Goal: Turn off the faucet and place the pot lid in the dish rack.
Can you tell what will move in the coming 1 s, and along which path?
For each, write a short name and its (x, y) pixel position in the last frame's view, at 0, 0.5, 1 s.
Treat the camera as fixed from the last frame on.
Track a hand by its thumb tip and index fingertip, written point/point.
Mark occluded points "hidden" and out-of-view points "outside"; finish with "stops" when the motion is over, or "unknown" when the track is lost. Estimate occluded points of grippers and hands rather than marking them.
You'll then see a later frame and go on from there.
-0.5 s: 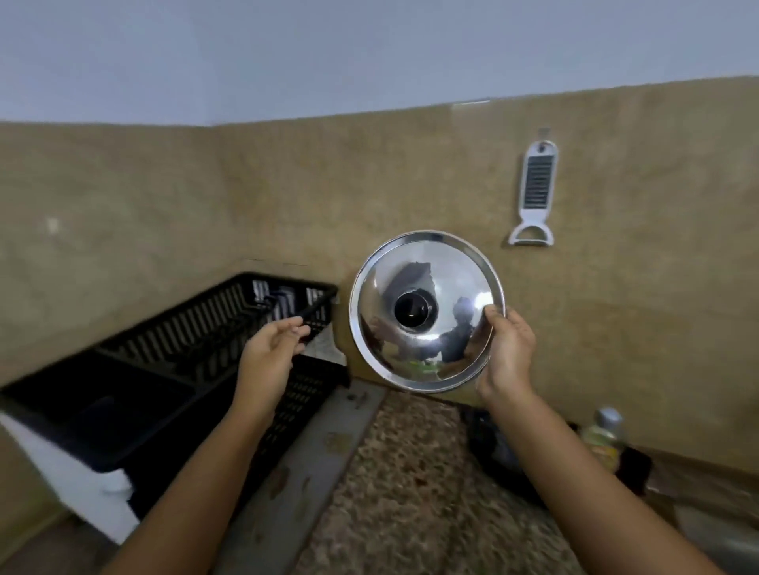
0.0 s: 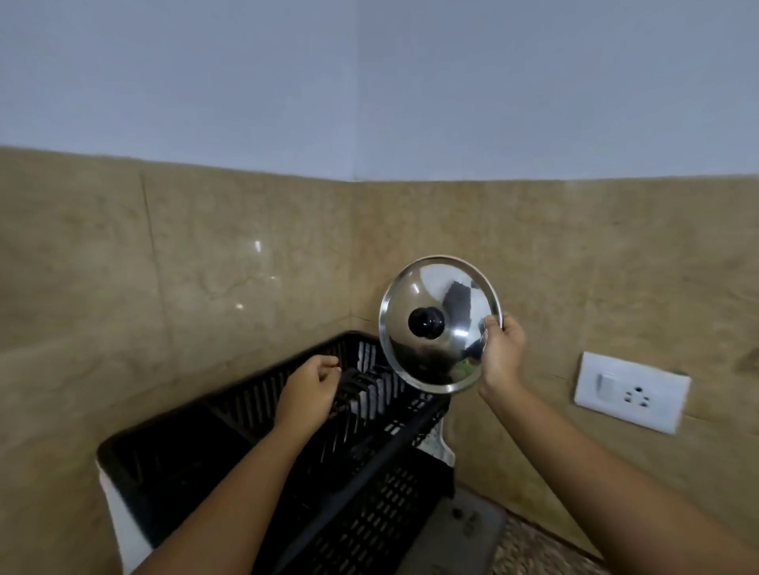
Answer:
steel pot lid with black knob: (439, 324) (402, 333) (391, 345)
right hand: (487, 322)/(482, 327) (443, 324)/(436, 321) (428, 331)/(423, 333)

